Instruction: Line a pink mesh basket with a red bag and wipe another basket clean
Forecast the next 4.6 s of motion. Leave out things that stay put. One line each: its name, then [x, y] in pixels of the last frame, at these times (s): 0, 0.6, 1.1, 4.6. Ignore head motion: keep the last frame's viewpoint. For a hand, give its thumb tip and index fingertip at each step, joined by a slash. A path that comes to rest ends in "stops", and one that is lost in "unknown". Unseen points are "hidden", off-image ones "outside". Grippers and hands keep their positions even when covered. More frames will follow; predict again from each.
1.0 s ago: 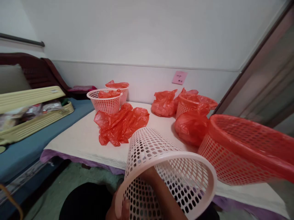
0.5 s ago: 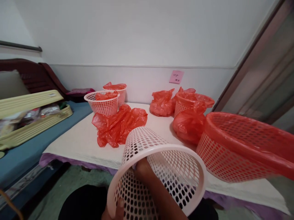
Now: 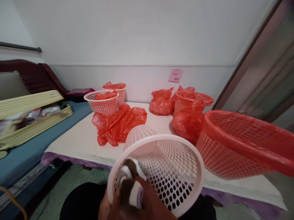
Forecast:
pale pink mesh basket: [154, 172] [157, 172] [160, 177] [171, 182]
brown and white striped cloth: [136, 171] [138, 191] [146, 185] [149, 172]
left hand: [118, 184]/[120, 178] [122, 175]/[120, 167] [122, 169]/[121, 164] [130, 179]/[129, 188]

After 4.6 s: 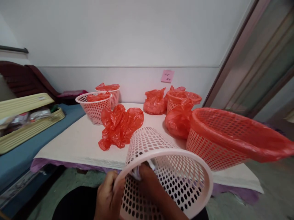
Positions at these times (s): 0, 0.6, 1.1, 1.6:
pale pink mesh basket: [160, 176] [160, 169] [157, 176] [157, 176]
brown and white striped cloth: [142, 169] [136, 186] [132, 183] hidden
left hand: [121, 176]/[121, 185] [124, 155]/[122, 162] [110, 171]/[110, 183] [118, 181]/[118, 188]
right hand: [135, 183]/[131, 179] [139, 199]/[137, 193] [134, 194]/[128, 187] [140, 163]/[135, 157]

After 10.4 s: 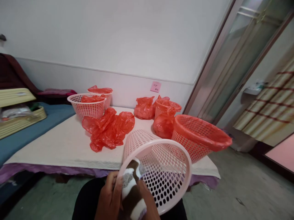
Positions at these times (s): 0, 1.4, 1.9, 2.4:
brown and white striped cloth: [132, 186] hidden hidden [140, 158]
left hand: [121, 176]/[123, 179] [127, 155]/[123, 162] [124, 169]/[123, 179] [130, 175]/[128, 179]

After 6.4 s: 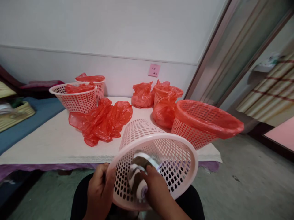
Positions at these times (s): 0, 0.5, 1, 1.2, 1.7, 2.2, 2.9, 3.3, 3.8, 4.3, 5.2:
pale pink mesh basket: [151, 165] [155, 164] [148, 159] [151, 158] [152, 153] [152, 160] [152, 161] [148, 157] [149, 154] [148, 157] [152, 162]
brown and white striped cloth: [142, 171] [137, 175] [132, 180] [131, 182] [132, 181] [134, 181] [140, 147] [133, 171] [135, 181] stops
left hand: [113, 170]/[112, 176] [128, 181]/[126, 187] [111, 157]/[108, 169] [115, 147]/[110, 158] [121, 165]/[121, 175] [116, 164]/[115, 175] [124, 172]/[124, 176] [116, 159]/[113, 169] [119, 143]/[112, 154] [114, 164]/[112, 173] [117, 152]/[113, 160]

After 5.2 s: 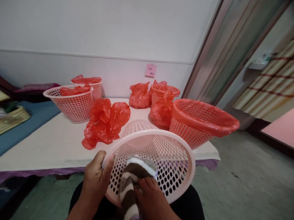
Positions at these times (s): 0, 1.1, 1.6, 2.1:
pale pink mesh basket: [148, 164] [158, 164] [159, 165] [159, 166]
brown and white striped cloth: [134, 182] [144, 179] [136, 153] [146, 154]
left hand: [112, 155]/[109, 163] [116, 162]/[116, 172] [123, 171]/[126, 169] [119, 169]/[122, 177]
right hand: [133, 202]/[134, 188] [144, 189]/[141, 187] [129, 156]/[128, 146] [145, 162]/[143, 159]

